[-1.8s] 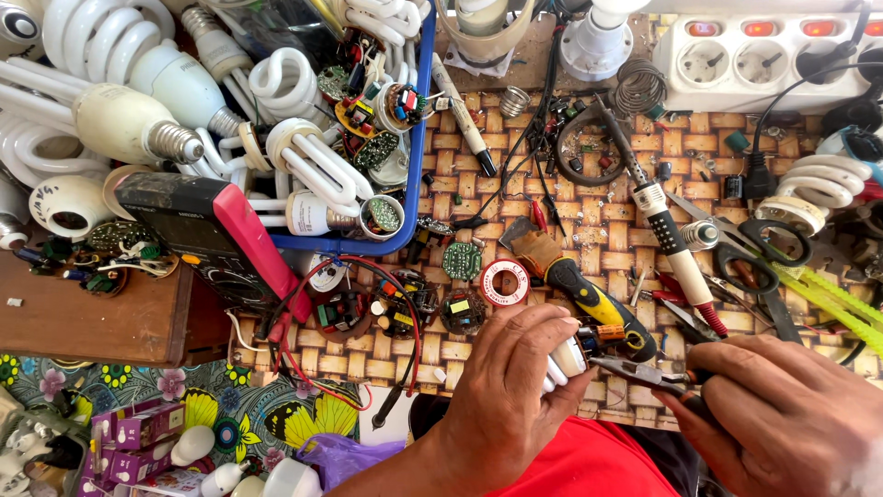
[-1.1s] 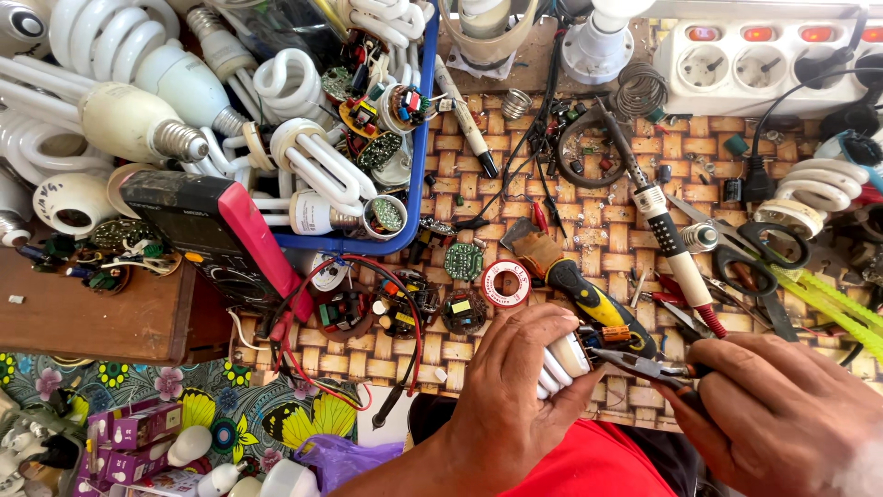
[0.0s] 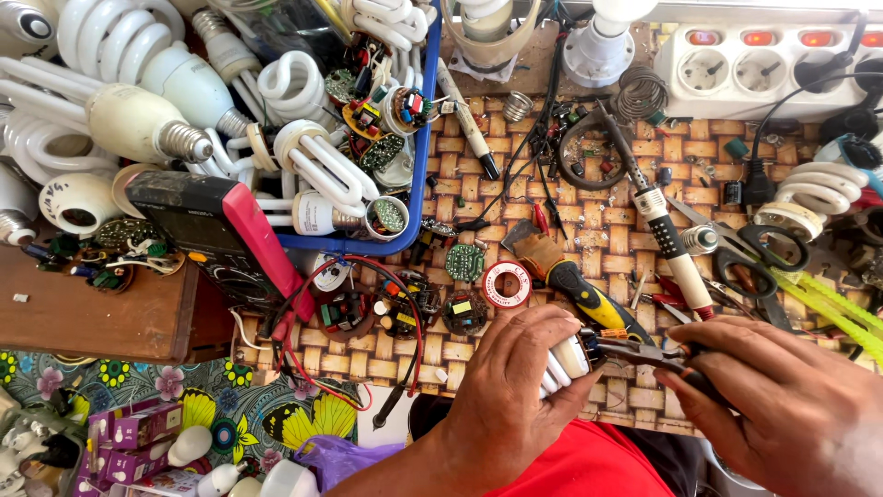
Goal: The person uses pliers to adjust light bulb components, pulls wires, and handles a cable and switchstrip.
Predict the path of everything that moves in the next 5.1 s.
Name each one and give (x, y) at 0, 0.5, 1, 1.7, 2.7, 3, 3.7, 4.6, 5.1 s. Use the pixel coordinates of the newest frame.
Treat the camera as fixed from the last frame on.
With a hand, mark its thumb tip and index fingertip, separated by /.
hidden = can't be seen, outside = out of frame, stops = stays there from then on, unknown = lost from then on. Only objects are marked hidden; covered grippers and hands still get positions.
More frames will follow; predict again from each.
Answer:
needle-nose pliers: (662, 359) (663, 360) (660, 367) (666, 367) (660, 366) (661, 371) (674, 380) (661, 385) (664, 384)
left hand: (598, 369)/(575, 327) (598, 369)/(575, 327) (599, 371)/(572, 326) (597, 371)/(580, 329) (596, 373)/(574, 330) (597, 373)/(574, 325) (606, 385)/(590, 338) (592, 371)/(564, 319) (599, 375)/(571, 326)
right hand: (663, 382)/(693, 375) (663, 382)/(699, 381) (661, 385)/(700, 385) (658, 390)/(684, 384) (657, 381)/(701, 384) (664, 390)/(706, 390) (672, 399)/(695, 394) (655, 400)/(683, 399) (659, 396)/(703, 413)

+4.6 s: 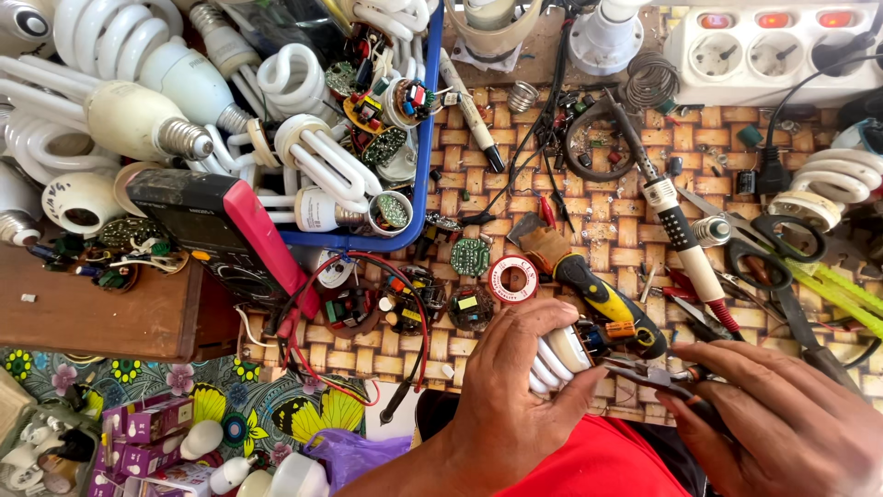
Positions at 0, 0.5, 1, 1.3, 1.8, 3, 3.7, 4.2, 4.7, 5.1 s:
left hand: (599, 367)/(571, 315) (606, 372)/(577, 321) (605, 377)/(579, 322) (596, 375)/(572, 318) (603, 366)/(570, 326) (594, 389)/(575, 332) (587, 386)/(572, 330) (588, 385)/(572, 332) (587, 378)/(569, 324) (594, 390)/(570, 331)
right hand: (663, 396)/(693, 394) (668, 392)/(713, 409) (660, 384)/(706, 400) (656, 397)/(698, 408) (663, 398)/(685, 410) (655, 394)/(695, 395) (652, 391)/(692, 400) (650, 388)/(697, 407) stops

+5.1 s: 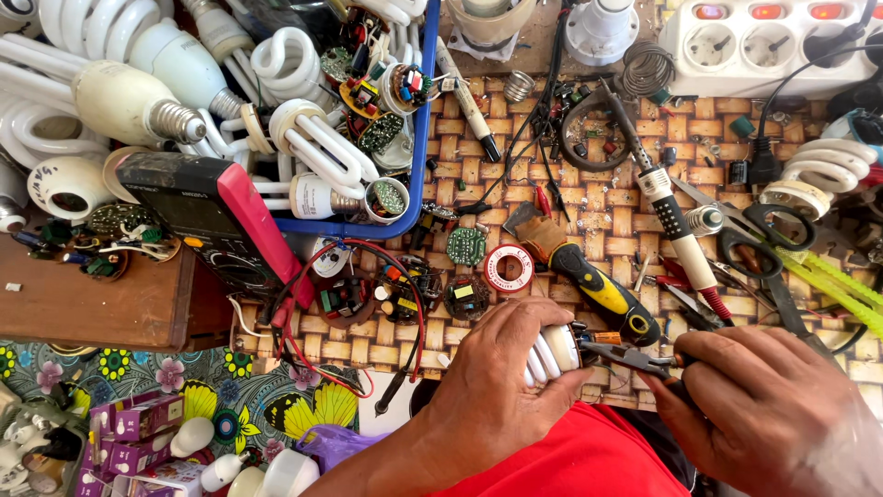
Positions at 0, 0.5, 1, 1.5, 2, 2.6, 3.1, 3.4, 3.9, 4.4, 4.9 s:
white spiral bulb with exposed circuit board: (557, 349) (530, 334) (546, 347) (547, 345) (547, 346) (552, 353) (555, 356) (554, 354) (556, 354) (559, 362) (554, 364)
needle-nose pliers: (651, 363) (646, 366) (643, 371) (640, 369) (637, 374) (650, 376) (648, 375) (647, 375) (647, 378) (658, 385) (699, 391)
left hand: (590, 376)/(567, 318) (569, 341)/(525, 299) (582, 352)/(542, 315) (581, 347)/(544, 313) (581, 348)/(545, 314) (590, 359)/(551, 322) (586, 360)/(554, 324) (585, 359)/(553, 323) (585, 361)/(561, 323) (588, 384)/(575, 333) (588, 407)/(578, 342)
right hand: (646, 378)/(691, 390) (641, 386)/(668, 398) (634, 379)/(656, 386) (635, 375)/(665, 401) (632, 384)/(661, 402) (649, 382)/(659, 394) (648, 384)/(665, 399) (647, 381)/(661, 393) (650, 392)/(675, 401) (658, 401)/(700, 391) (707, 412)/(740, 399)

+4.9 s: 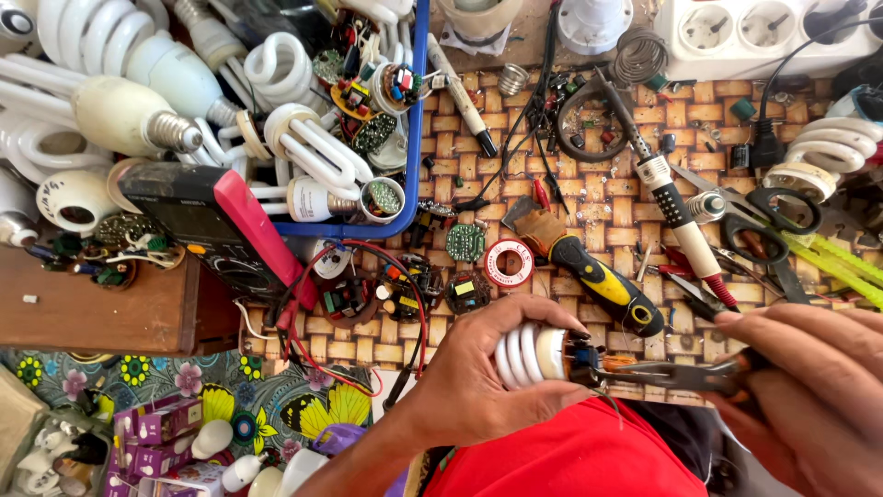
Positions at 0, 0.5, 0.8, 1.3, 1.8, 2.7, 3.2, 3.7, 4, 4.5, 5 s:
needle-nose pliers: (701, 378) (673, 374) (653, 369) (654, 370) (653, 365) (635, 357) (638, 361) (633, 353) (630, 356) (633, 364) (639, 371)
left hand: (584, 396)/(574, 332) (534, 360)/(548, 308) (534, 353)/(559, 314) (535, 345)/(565, 317) (532, 338)/(570, 318) (536, 332)/(551, 297) (539, 346)/(557, 315) (545, 339)/(540, 311) (532, 329)/(515, 347) (528, 339)/(559, 319) (534, 341)/(564, 329)
right hand: (709, 399)/(742, 385) (659, 391)/(685, 378) (642, 391)/(669, 375) (648, 390)/(674, 384) (653, 380)/(679, 384) (634, 377)/(652, 378) (639, 383)/(665, 382) (634, 374)/(663, 376) (627, 373)/(651, 374) (628, 387)/(642, 379) (632, 385)/(662, 381)

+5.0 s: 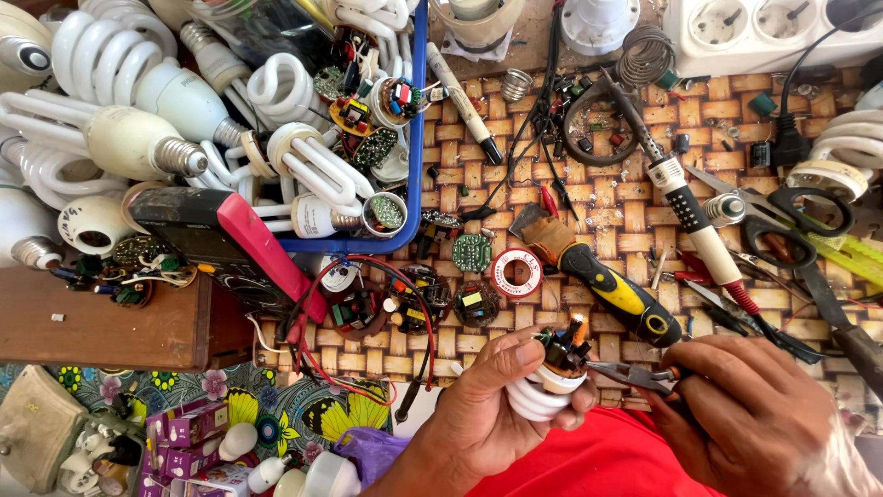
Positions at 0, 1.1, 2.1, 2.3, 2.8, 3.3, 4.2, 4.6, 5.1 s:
left hand: (541, 353)/(573, 339) (534, 346)/(565, 336) (543, 347)/(567, 345) (542, 346)/(556, 346) (542, 345)/(559, 351) (545, 347)/(535, 364) (558, 357)/(561, 339) (556, 348)/(560, 357) (563, 353)/(562, 363)

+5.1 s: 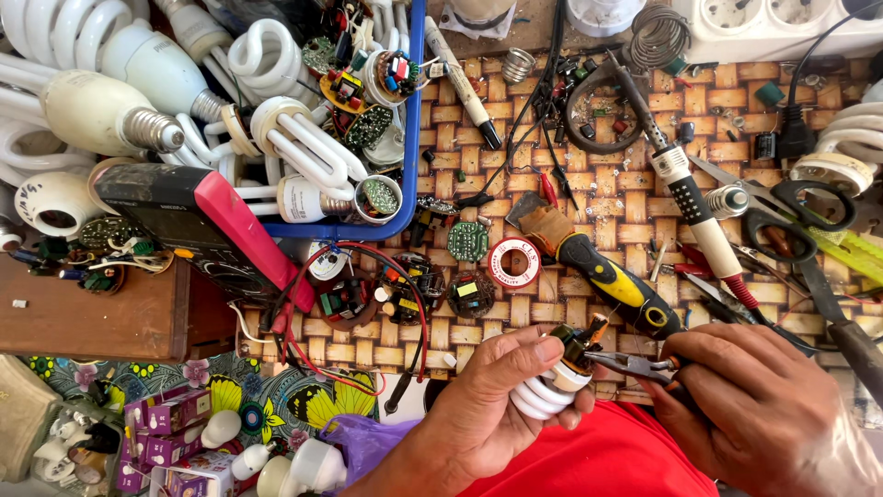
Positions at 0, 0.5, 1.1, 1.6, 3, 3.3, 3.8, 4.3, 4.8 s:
white spiral bulb with exposed circuit board: (559, 374) (551, 365) (537, 350) (553, 363) (562, 358) (560, 360) (553, 358) (542, 351) (538, 353)
needle-nose pliers: (654, 369) (649, 364) (641, 363) (647, 351) (665, 361) (673, 368) (669, 377) (650, 369) (651, 366)
left hand: (561, 346)/(558, 356) (544, 332)/(561, 352) (541, 330)/(533, 309) (553, 331)/(556, 322) (615, 398)/(578, 326) (610, 390)/(575, 329) (609, 382)/(560, 321) (587, 359)/(535, 316) (585, 357)/(532, 317)
right hand: (645, 380)/(679, 386) (639, 377)/(680, 380) (635, 380)/(676, 381) (643, 368)/(690, 374) (660, 375)/(700, 379) (661, 376)/(709, 378) (658, 384)/(705, 396) (637, 374)/(677, 390) (644, 383)/(667, 382)

